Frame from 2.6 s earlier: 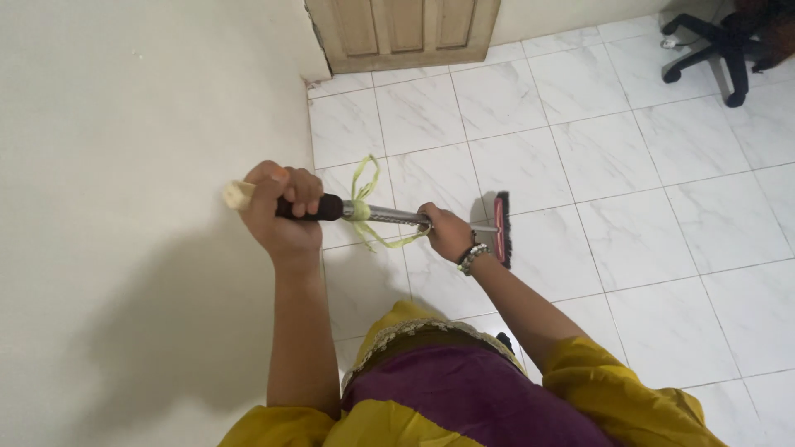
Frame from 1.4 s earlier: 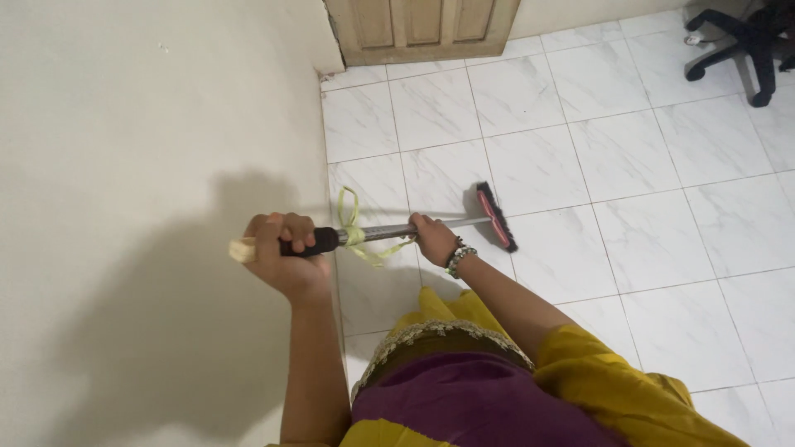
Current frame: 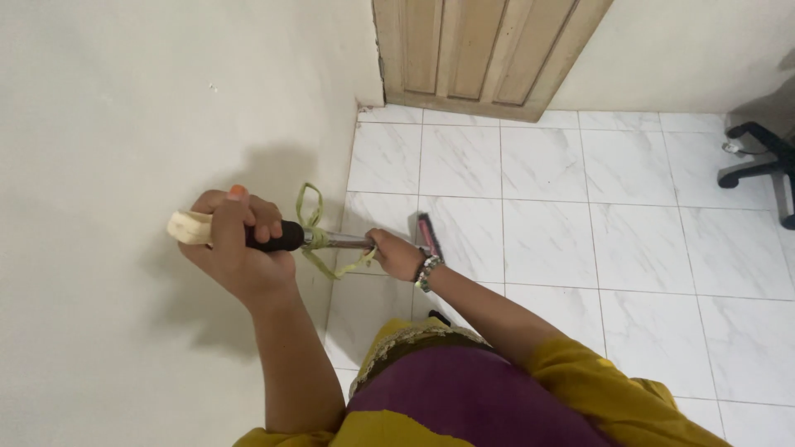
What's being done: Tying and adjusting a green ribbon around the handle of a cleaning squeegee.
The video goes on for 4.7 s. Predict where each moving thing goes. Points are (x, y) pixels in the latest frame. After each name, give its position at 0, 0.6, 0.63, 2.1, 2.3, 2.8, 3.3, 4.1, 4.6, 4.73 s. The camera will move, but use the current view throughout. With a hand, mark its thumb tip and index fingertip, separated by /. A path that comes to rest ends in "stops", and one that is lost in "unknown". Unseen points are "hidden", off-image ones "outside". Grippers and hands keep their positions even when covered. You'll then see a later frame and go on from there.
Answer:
long-handled broom with pink head and green ribbon: (353, 241) (381, 229) (384, 228) (316, 187) (273, 183) (309, 176) (381, 160) (429, 112) (366, 54) (342, 52)
left hand: (238, 206)/(243, 231) (284, 188)/(287, 212) (286, 187)/(289, 210) (192, 121)/(190, 146) (133, 104)/(132, 133) (192, 95)/(192, 122) (278, 86)/(278, 98) (363, 25)/(361, 45) outside outside
right hand: (377, 252)/(369, 243) (407, 239)/(403, 234) (409, 238)/(405, 233) (360, 207)/(357, 204) (325, 208)/(316, 207) (347, 202)/(342, 192) (406, 188)/(402, 179) (447, 147)/(445, 142) (389, 111)/(384, 104) (365, 110)/(362, 99)

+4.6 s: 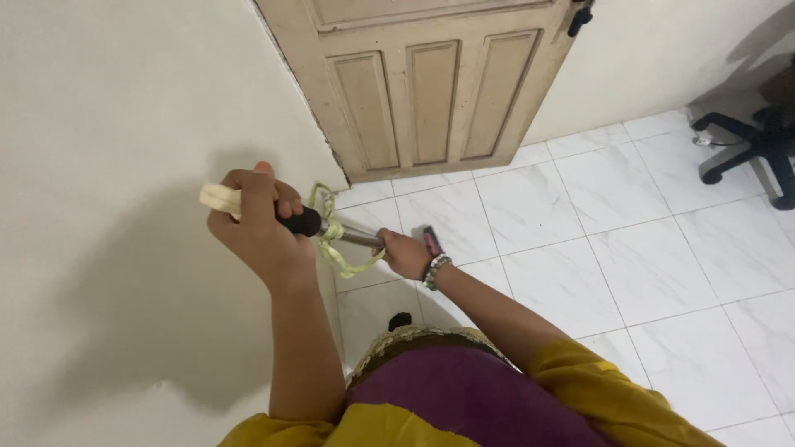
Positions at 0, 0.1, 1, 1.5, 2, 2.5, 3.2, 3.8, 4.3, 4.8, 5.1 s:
long-handled broom with pink head and green ribbon: (363, 238) (332, 241) (356, 206) (304, 213) (354, 204) (354, 183) (410, 169) (423, 131) (437, 126) (443, 94) (423, 107)
left hand: (262, 170)/(266, 203) (233, 167)/(239, 189) (246, 149)/(245, 173) (197, 147)/(200, 161) (265, 152)/(265, 171) (243, 105)/(245, 132) (342, 117)/(344, 126) outside/(335, 10) (411, 12)/(397, 37) outside outside
right hand: (386, 253)/(379, 246) (359, 256)/(351, 243) (392, 224)/(390, 218) (337, 233)/(333, 224) (384, 220)/(384, 215) (387, 208)/(382, 200) (434, 191)/(430, 187) (433, 174)/(437, 172) (441, 168)/(445, 163) (460, 146)/(461, 137) (435, 165)/(440, 162)

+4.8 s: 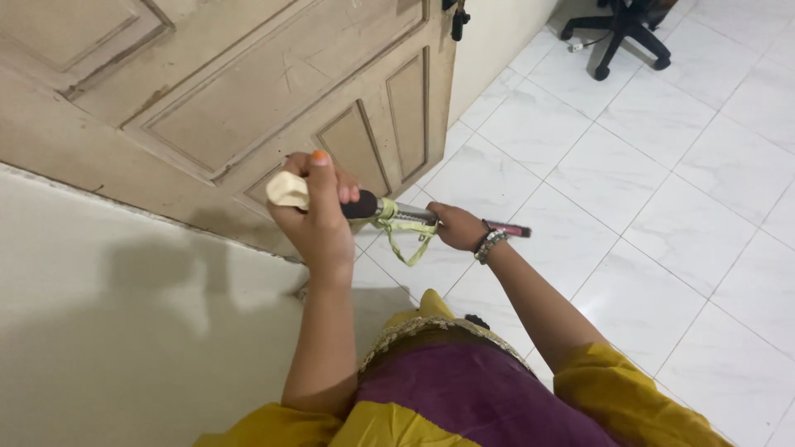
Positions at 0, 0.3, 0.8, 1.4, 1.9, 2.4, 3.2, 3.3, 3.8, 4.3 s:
long-handled broom with pink head and green ribbon: (415, 214) (406, 239) (415, 215) (421, 235) (430, 209) (447, 245) (488, 258) (493, 270) (514, 267) (529, 274)
left hand: (321, 155)/(327, 184) (326, 142)/(325, 163) (360, 172)/(359, 198) (317, 121)/(319, 140) (375, 143)/(372, 173) (365, 115)/(364, 141) (411, 139)/(407, 171) (422, 142)/(421, 166) (495, 184)/(484, 203) (472, 161)/(466, 188)
right hand: (434, 223)/(427, 214) (426, 257)/(426, 249) (433, 224)/(427, 215) (444, 253)/(440, 251) (445, 219)/(439, 212) (454, 266)/(461, 259) (491, 275)/(484, 270) (497, 293)/(489, 287) (506, 279)/(503, 271) (523, 287)/(515, 280)

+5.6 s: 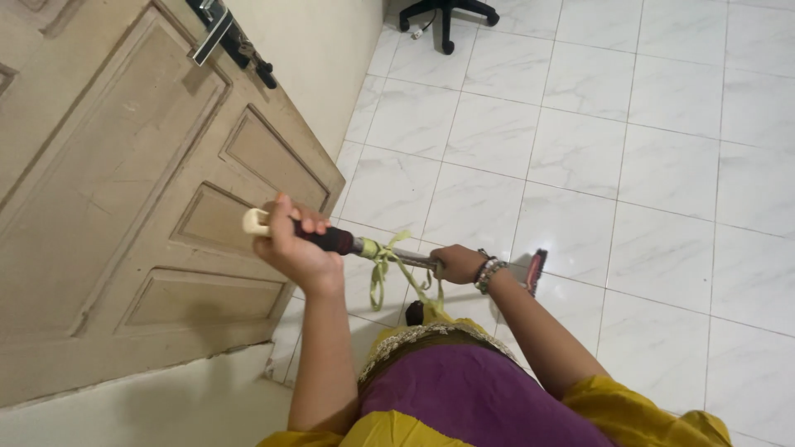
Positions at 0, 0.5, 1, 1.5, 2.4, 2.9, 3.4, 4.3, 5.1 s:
long-handled broom with pink head and green ribbon: (415, 260) (440, 248) (376, 239) (465, 230) (478, 232) (568, 227) (518, 229) (508, 231) (564, 203)
left hand: (285, 198)/(290, 217) (352, 185)/(355, 206) (250, 185)/(258, 205) (354, 147)/(360, 171) (369, 170)/(377, 197) (504, 161)/(503, 182) (456, 167)/(457, 191) (457, 179)/(456, 199) (510, 143)/(510, 161)
right hand: (436, 270)/(436, 271) (451, 261)/(456, 258) (391, 249)/(393, 241) (478, 249)/(472, 248) (472, 248)/(477, 243) (566, 246)/(561, 244) (504, 242)/(505, 237) (504, 245)/(502, 241) (556, 225)/(562, 222)

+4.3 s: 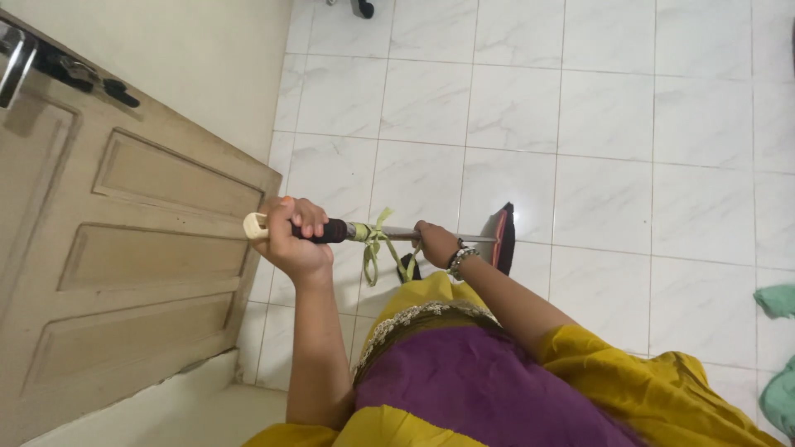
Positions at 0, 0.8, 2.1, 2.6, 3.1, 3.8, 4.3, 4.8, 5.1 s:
long-handled broom with pink head and green ribbon: (399, 233) (459, 196) (436, 176) (392, 186) (431, 189) (408, 207) (389, 205) (447, 187) (389, 204)
left hand: (286, 201)/(290, 223) (365, 146)/(366, 166) (326, 116)/(331, 140) (278, 124)/(290, 155) (299, 135)/(308, 157) (287, 187)/(301, 209) (213, 189)/(237, 212) (350, 174)/(360, 193) (267, 193)/(284, 214)
right hand: (420, 240)/(418, 236) (471, 213)/(478, 209) (453, 193)/(459, 187) (403, 199)/(406, 194) (448, 204)/(448, 204) (421, 217)/(421, 216) (401, 212)/(408, 206) (457, 193)/(456, 188) (406, 211)/(401, 207)

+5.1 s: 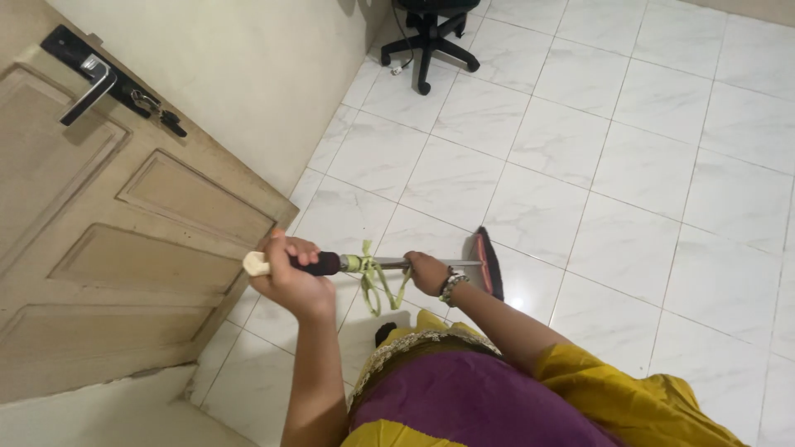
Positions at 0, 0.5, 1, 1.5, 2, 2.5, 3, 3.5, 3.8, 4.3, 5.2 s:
long-handled broom with pink head and green ribbon: (391, 262) (407, 264) (449, 285) (320, 286) (248, 290) (276, 307) (249, 284) (326, 283) (325, 284) (209, 242) (250, 252)
left hand: (278, 234)/(286, 256) (257, 229)/(269, 251) (357, 235)/(362, 255) (165, 249)/(174, 269) (15, 256)/(34, 276) (124, 251)/(128, 270) (44, 250)/(56, 270) (191, 217)/(191, 235) (212, 218)/(212, 241) (18, 190)/(21, 214) (103, 182)/(104, 205)
right hand: (410, 269)/(406, 264) (425, 272)/(426, 270) (464, 296)/(463, 294) (355, 291)/(354, 283) (304, 294)/(304, 287) (320, 318)/(322, 312) (295, 289)/(301, 281) (361, 297)/(367, 297) (359, 300)/(365, 298) (264, 252)/(266, 245) (299, 270)/(305, 268)

